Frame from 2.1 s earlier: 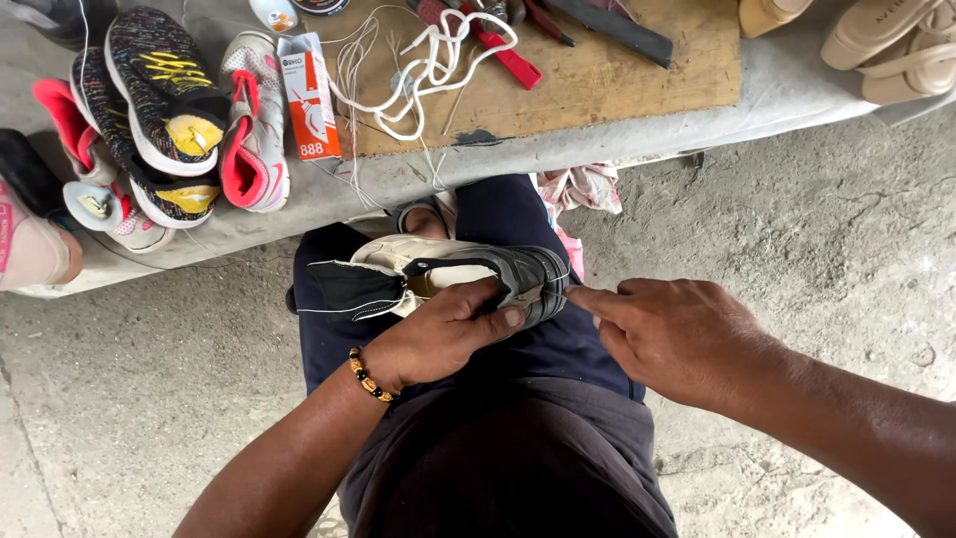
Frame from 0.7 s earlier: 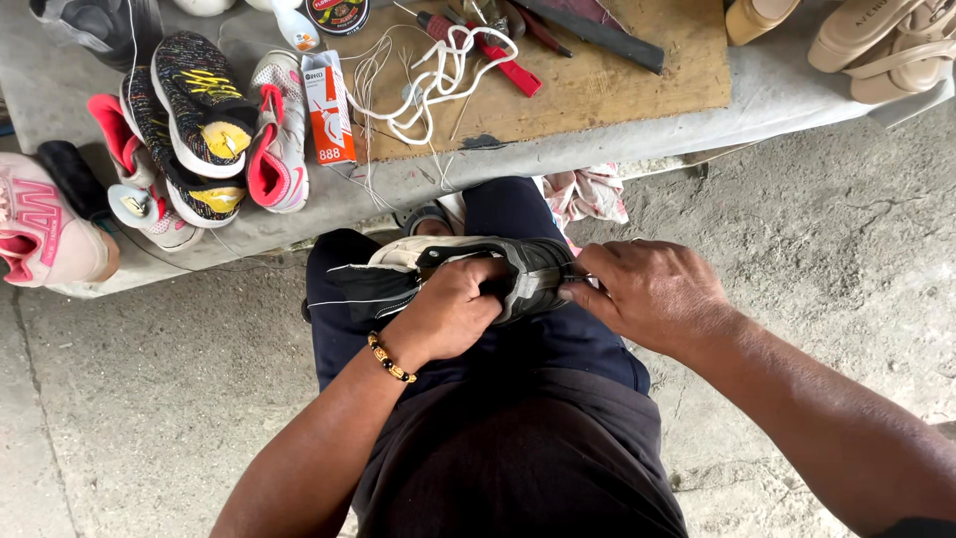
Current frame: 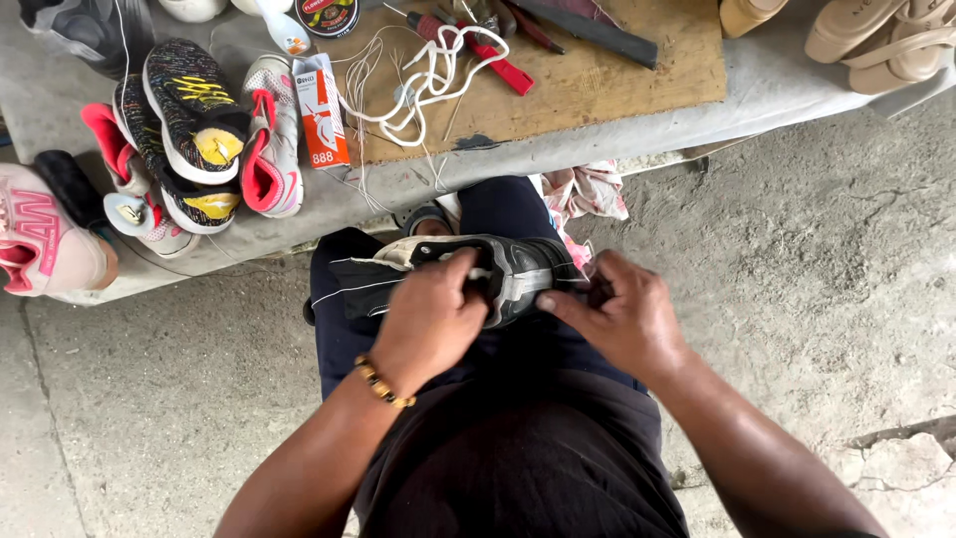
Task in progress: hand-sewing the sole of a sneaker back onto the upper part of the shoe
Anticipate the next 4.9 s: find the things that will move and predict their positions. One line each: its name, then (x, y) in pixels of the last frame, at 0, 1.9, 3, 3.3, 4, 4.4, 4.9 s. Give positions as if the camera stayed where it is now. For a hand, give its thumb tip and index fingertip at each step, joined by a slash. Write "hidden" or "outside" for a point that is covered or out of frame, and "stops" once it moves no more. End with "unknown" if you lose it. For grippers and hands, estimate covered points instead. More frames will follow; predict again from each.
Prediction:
black and cream sneaker: (466, 272) (464, 275) (435, 263) (372, 263) (421, 267) (437, 278) (437, 284)
stitching awl: (586, 284) (870, 287) (743, 250) (838, 221) (538, 239) (678, 326) (628, 291)
white sewing thread: (366, 287) (708, 219) (608, 258) (513, 227) (503, 235) (598, 266) (331, 344)
left hand: (470, 293)/(476, 274) (514, 323)/(498, 292) (471, 294)/(457, 294) (411, 282)/(399, 278) (457, 294)/(440, 291) (482, 293)/(468, 285) (495, 308)/(480, 292)
right hand: (548, 299)/(588, 288) outside/(954, 231) (709, 262)/(701, 278) (809, 216)/(806, 212) (525, 245)/(511, 215) (740, 247)/(720, 282) (577, 259)/(553, 212)

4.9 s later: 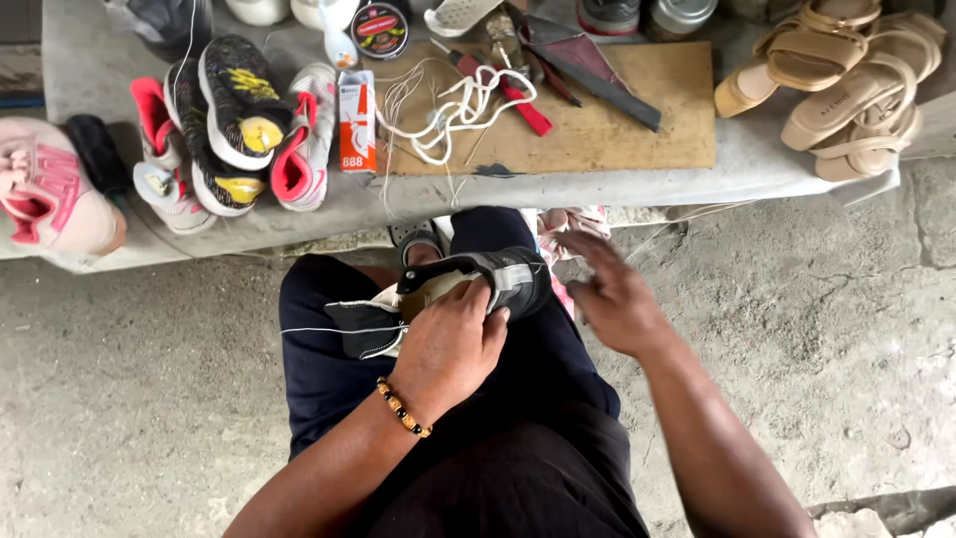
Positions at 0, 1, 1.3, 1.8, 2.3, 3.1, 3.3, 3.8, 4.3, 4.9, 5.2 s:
black and cream sneaker: (451, 287) (471, 287) (469, 290) (473, 279) (479, 282) (471, 294) (453, 300) (449, 289) (472, 297) (470, 288) (467, 291)
stitching awl: (633, 305) (580, 277) (576, 277) (622, 286) (608, 319) (591, 315) (577, 312) (577, 294) (573, 289) (573, 289) (581, 289)
white sewing thread: (344, 329) (348, 305) (435, 297) (360, 302) (353, 312) (353, 312) (353, 312) (353, 312) (326, 315) (352, 320) (358, 317)
left hand: (503, 315)/(489, 301) (480, 305)/(444, 310) (431, 293)/(405, 326) (543, 288)/(511, 303) (537, 280)/(518, 298) (531, 305)/(510, 318) (523, 307)/(511, 323) (520, 309)/(508, 300) (457, 295)/(469, 298) (516, 295)/(527, 292) (506, 295)/(515, 291)
right hand: (580, 283)/(563, 238) (545, 289)/(586, 281) (539, 288)/(578, 287) (611, 298)/(594, 281) (607, 321)/(587, 288) (620, 326)/(578, 304) (606, 325)/(570, 301) (600, 309)/(567, 284) (575, 295)/(578, 288) (573, 289)/(580, 281) (564, 293)/(612, 297)

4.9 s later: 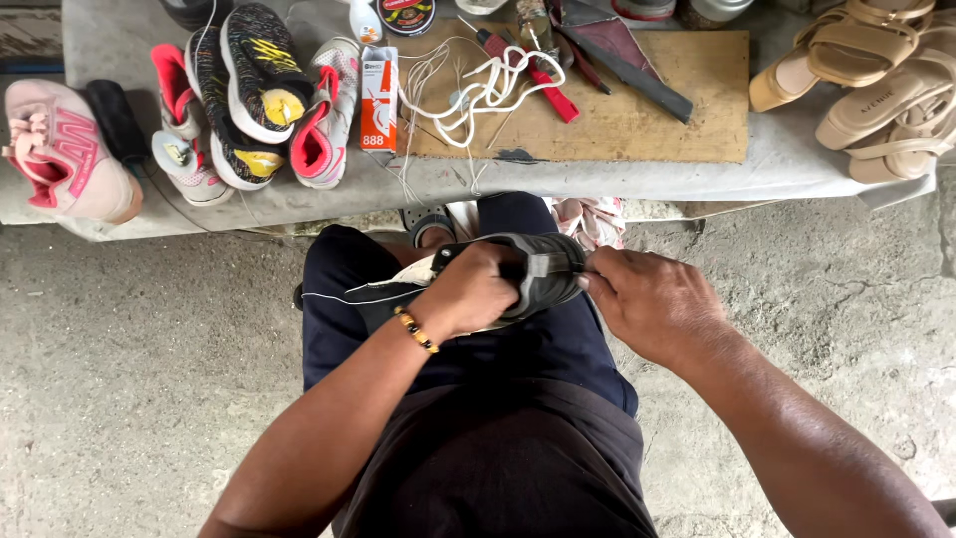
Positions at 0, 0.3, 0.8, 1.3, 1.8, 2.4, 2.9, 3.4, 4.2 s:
black and cream sneaker: (481, 273) (477, 276) (479, 276) (487, 282) (492, 283) (493, 286) (449, 303) (449, 303) (487, 276)
stitching awl: (586, 279) (594, 279) (669, 315) (599, 282) (617, 284) (620, 294) (785, 419) (758, 402) (728, 382)
white sewing thread: (358, 300) (364, 299) (611, 275) (450, 263) (566, 271) (585, 280) (734, 371) (720, 372) (622, 336)
left hand: (527, 283)/(538, 281) (516, 283)/(525, 279) (512, 274)/(520, 259) (387, 262)/(393, 251) (423, 263)/(423, 233) (439, 273)/(440, 239) (630, 310)/(628, 307) (698, 419)/(722, 395) (537, 315)/(504, 293)
right hand: (586, 279)/(594, 271) (576, 283)/(625, 289) (665, 276)/(663, 305) (569, 286)/(589, 287) (607, 282)/(593, 270) (620, 291)/(607, 283) (772, 426)/(735, 385) (638, 310)/(639, 311) (707, 378)/(676, 335)

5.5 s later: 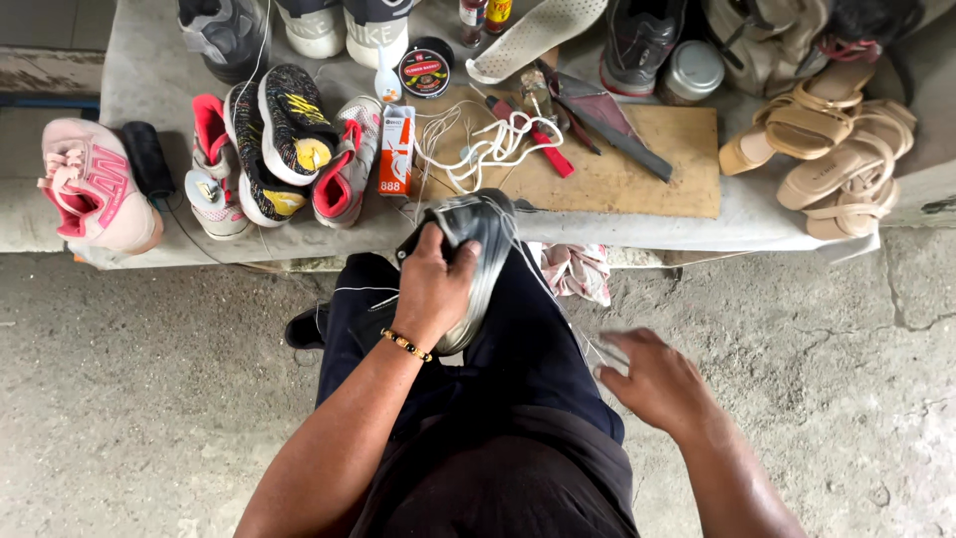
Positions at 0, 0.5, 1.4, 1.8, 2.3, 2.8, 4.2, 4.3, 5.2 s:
black and cream sneaker: (469, 266) (477, 263) (481, 280) (467, 272) (460, 263) (452, 273) (472, 361) (471, 359) (461, 402)
stitching awl: (615, 359) (538, 261) (539, 263) (530, 240) (520, 212) (520, 214) (551, 373) (557, 366) (558, 393)
white sewing thread: (560, 306) (524, 231) (527, 243) (507, 197) (354, 267) (429, 245) (354, 336) (354, 336) (550, 280)
left hand: (472, 242)/(457, 238) (488, 241)/(469, 243) (484, 245)/(471, 243) (482, 243)/(463, 247) (480, 246)/(454, 250) (405, 256)/(393, 291) (517, 340)/(508, 321) (513, 338)/(503, 326) (508, 405)/(504, 383)
right hand: (600, 369)/(600, 342) (522, 256)/(534, 237) (539, 271)/(545, 222) (553, 222)/(529, 230) (480, 224)/(525, 217) (483, 225)/(526, 226) (540, 319)/(534, 320) (547, 319)/(538, 319) (544, 332)/(536, 327)

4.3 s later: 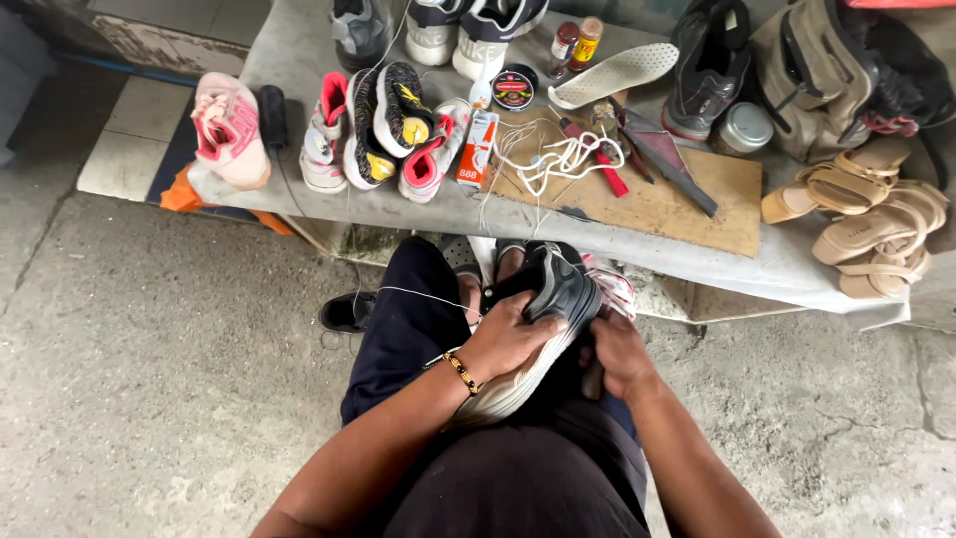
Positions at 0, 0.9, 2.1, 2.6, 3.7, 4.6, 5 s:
black and cream sneaker: (529, 329) (540, 323) (549, 336) (535, 333) (510, 340) (506, 314) (517, 278)
stitching awl: (592, 374) (604, 374) (605, 339) hidden hidden (590, 358) (604, 339)
white sewing thread: (423, 294) (611, 271) (534, 238) (534, 238) (534, 238) (567, 308) (566, 293)
left hand: (567, 320)/(555, 313) (578, 344)/(571, 332) (571, 316)/(577, 282) (558, 317)/(565, 283) (499, 345)/(510, 325) (535, 302)/(530, 277) (528, 304)/(518, 296)
right hand: (588, 328)/(580, 326) (600, 316)/(591, 311) (556, 356)/(553, 303) (544, 353)/(542, 300) (513, 353)/(519, 338) (563, 348)/(558, 331) (581, 336)/(584, 328)

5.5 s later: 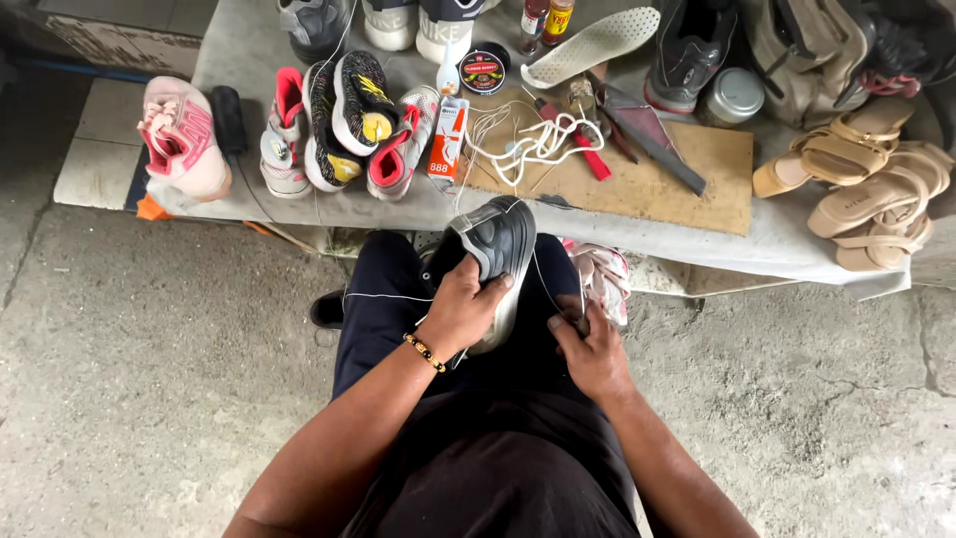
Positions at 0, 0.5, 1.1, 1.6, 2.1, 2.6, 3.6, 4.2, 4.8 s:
black and cream sneaker: (485, 272) (488, 244) (497, 238) (508, 241) (505, 247) (504, 243) (506, 239) (501, 236) (488, 240)
stitching awl: (583, 317) (577, 277) (587, 243) (591, 215) (589, 212) (573, 190) (550, 175) (540, 177) (540, 183)
white sewing thread: (544, 281) (556, 266) (389, 272) (389, 272) (389, 272) (389, 272) (389, 272) (389, 272) (491, 207)
left hand: (512, 270)/(500, 261) (509, 248)/(495, 251) (533, 223)/(518, 221) (536, 211)/(532, 219) (527, 215)/(528, 223) (532, 212)/(526, 226) (537, 208)/(532, 213) (515, 203)/(509, 214) (461, 195)/(472, 192)
right hand: (552, 321)/(560, 302) (577, 282)/(565, 267) (586, 247)/(575, 228) (585, 211)/(570, 193) (590, 208)/(568, 195) (592, 185)/(567, 191) (578, 172)/(556, 187) (572, 177)/(553, 188) (550, 185)/(554, 188)

